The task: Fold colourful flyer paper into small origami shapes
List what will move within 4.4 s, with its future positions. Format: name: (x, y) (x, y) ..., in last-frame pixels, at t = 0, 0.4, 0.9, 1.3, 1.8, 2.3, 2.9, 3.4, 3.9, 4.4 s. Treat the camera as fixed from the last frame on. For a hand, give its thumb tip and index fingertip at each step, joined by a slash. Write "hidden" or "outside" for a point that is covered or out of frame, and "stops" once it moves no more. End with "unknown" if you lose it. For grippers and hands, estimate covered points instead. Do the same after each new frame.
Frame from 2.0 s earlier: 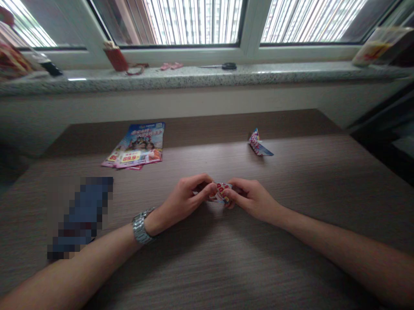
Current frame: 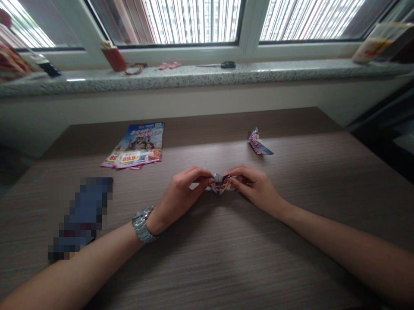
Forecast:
left hand: (211, 182)/(212, 180) (206, 177)/(206, 174) (206, 183)/(211, 181) (207, 185)/(212, 184) (213, 193)/(214, 187) (211, 192)/(212, 190) (211, 191)/(211, 190) (210, 188)/(208, 188) (214, 192)/(215, 189) (213, 190)/(215, 189)
right hand: (229, 180)/(225, 179) (232, 178)/(230, 177) (232, 180)/(230, 179) (228, 189)/(219, 182) (227, 192)/(224, 186) (227, 192)/(225, 187) (229, 190)/(229, 189) (230, 188)/(230, 188) (228, 188)/(227, 188) (226, 190)/(224, 189)

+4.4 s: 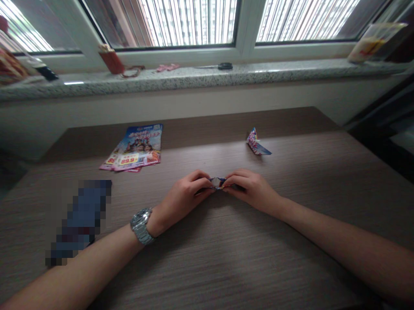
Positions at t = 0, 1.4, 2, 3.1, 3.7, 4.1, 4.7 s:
left hand: (212, 191)/(214, 190) (211, 183)/(212, 182) (210, 183)/(211, 181) (215, 201)/(221, 181) (211, 206)/(219, 182) (206, 207)/(216, 184) (210, 205)/(217, 182)
right hand: (225, 190)/(223, 190) (223, 192)/(216, 183) (223, 194)/(215, 184) (223, 195)/(218, 176) (221, 206)/(217, 175) (222, 205)/(217, 175) (230, 198)/(224, 173)

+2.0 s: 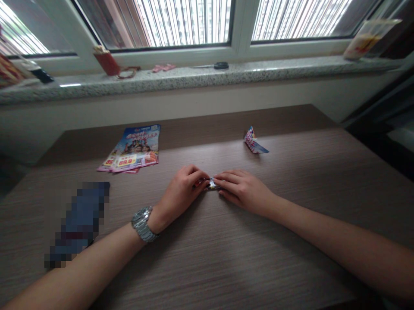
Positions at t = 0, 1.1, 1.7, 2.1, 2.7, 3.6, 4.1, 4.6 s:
colourful folded flyer paper boat: (212, 183) (215, 179) (214, 180) (213, 179) (217, 178) (216, 176) stops
left hand: (208, 182)/(209, 181) (213, 200)/(219, 181) (209, 205)/(217, 182) (204, 206)/(214, 183) (209, 204)/(215, 182) (209, 204)/(218, 180) (209, 201)/(217, 180) (212, 197)/(219, 179)
right hand: (221, 193)/(213, 184) (221, 194)/(216, 176) (220, 205)/(215, 175) (220, 204)/(214, 175) (228, 197)/(222, 172) (220, 204)/(217, 173) (229, 195)/(226, 168) (230, 186)/(225, 169)

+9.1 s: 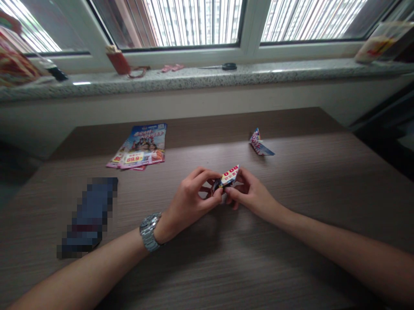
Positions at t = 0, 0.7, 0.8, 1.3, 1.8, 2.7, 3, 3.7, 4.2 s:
right hand: (224, 190)/(228, 182) (224, 193)/(227, 184) (224, 193)/(227, 184) (224, 194)/(226, 183) (224, 193)/(226, 183) (227, 186)/(227, 181) (227, 189)/(227, 182) (225, 190)/(229, 179) (231, 182)/(232, 175)

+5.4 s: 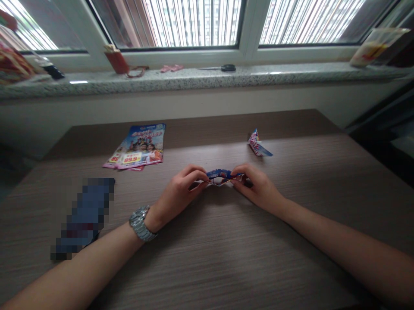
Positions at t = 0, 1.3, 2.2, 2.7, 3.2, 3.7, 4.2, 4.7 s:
colourful folded flyer paper boat: (219, 177) (219, 176) (220, 176) (220, 176) (222, 179) (223, 182) (222, 187) (219, 179)
pink and blue paper boat: (257, 146) (253, 151) (249, 153) stops
left hand: (207, 183)/(208, 182) (207, 180)/(207, 179) (206, 184)/(208, 181) (207, 185)/(209, 183) (213, 191)/(214, 188) (203, 183)/(216, 178) (210, 190)/(216, 188) (210, 190)/(216, 188)
right hand: (234, 182)/(232, 178) (262, 153)/(263, 153) (259, 156)/(258, 153) (236, 188)/(229, 182) (231, 192)/(223, 189) (235, 192)/(228, 192) (235, 195)/(226, 194) (238, 192)/(225, 179)

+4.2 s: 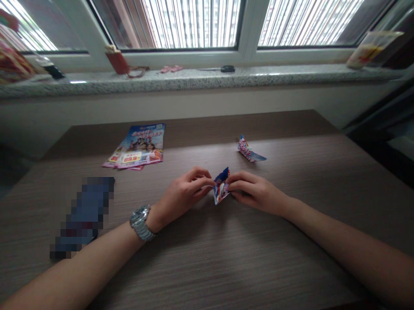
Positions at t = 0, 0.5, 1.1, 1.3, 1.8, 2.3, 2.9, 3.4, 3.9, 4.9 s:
colourful folded flyer paper boat: (221, 186) (218, 178) (219, 181) (220, 181) (222, 179) (221, 178) (222, 178) (222, 179) (222, 177) (218, 168)
pink and blue paper boat: (248, 152) (248, 152) (248, 152) (248, 152) (248, 152) (248, 152) (248, 152) (249, 151) (249, 154) (224, 181)
left hand: (210, 189)/(215, 187) (210, 189)/(216, 187) (211, 191)/(218, 186) (212, 190)/(218, 185) (207, 182)/(210, 179) (205, 179)/(209, 176) (205, 179)/(208, 179) (205, 180)/(208, 179) (203, 177)/(206, 178) (198, 171)/(200, 171)
right hand: (234, 194)/(226, 193) (237, 190)/(225, 177) (233, 193)/(227, 186) (233, 189)/(229, 184) (238, 179)/(235, 176) (239, 178)/(236, 174) (240, 176)/(236, 172) (252, 161)/(249, 155) (252, 159)/(253, 156) (238, 184)/(234, 182)

